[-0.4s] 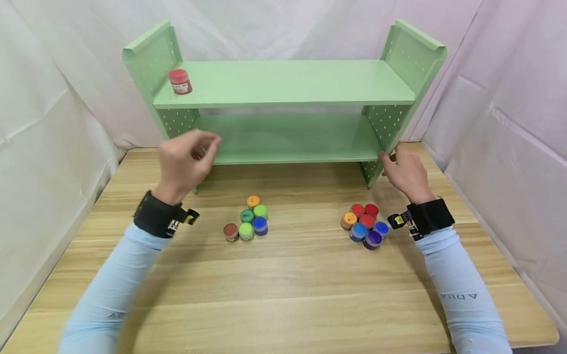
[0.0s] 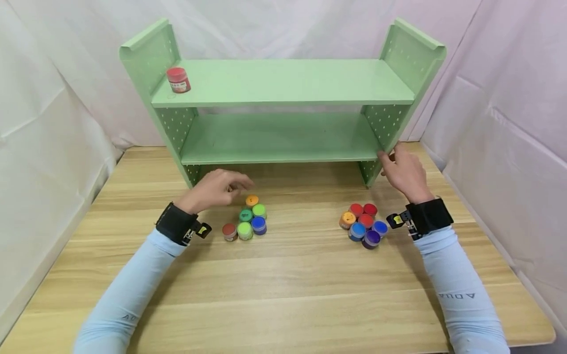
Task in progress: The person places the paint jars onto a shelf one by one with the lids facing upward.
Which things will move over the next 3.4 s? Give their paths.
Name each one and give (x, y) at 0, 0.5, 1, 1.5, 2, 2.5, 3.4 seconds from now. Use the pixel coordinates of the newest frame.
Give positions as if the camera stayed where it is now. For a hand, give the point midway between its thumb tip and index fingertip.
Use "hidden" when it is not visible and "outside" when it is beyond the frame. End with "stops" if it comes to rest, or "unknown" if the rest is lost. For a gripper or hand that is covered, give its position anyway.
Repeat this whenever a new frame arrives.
orange paint jar: (252, 202) (253, 200) (246, 193) (245, 193) (245, 193) (244, 186) (238, 143)
left hand: (246, 189) (252, 200) (245, 192) (247, 194) (247, 194) (246, 187) (238, 142)

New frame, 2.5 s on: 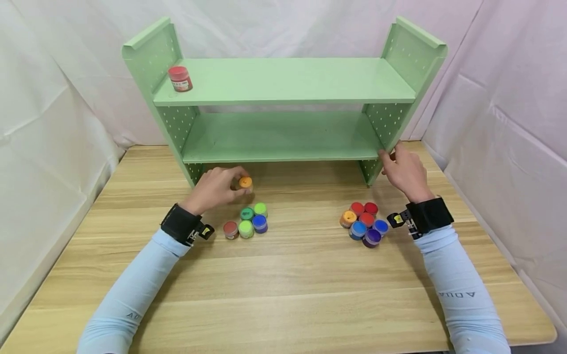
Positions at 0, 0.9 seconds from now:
orange paint jar: (245, 185) (239, 142)
left hand: (247, 186) (239, 140)

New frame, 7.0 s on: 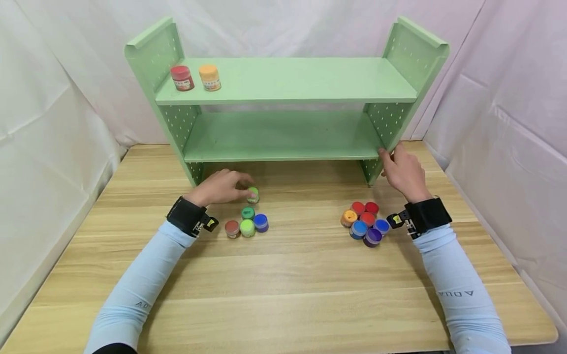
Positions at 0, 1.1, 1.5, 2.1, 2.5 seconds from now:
lime green paint jar: (252, 195) (253, 191) (260, 186) (260, 164) (255, 141)
left hand: (254, 190) (255, 193) (261, 188) (261, 166) (255, 142)

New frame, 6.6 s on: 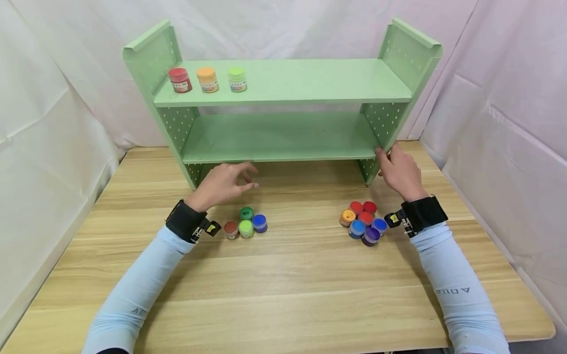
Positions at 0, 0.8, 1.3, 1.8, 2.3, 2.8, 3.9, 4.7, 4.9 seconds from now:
dark green paint jar: (247, 214) (248, 213) (250, 207) (252, 197) (251, 197) (252, 196) (254, 183) (260, 151) (262, 140)
left hand: (256, 182) (248, 215) (251, 206) (251, 193) (255, 199) (254, 199) (253, 184) (260, 151) (262, 140)

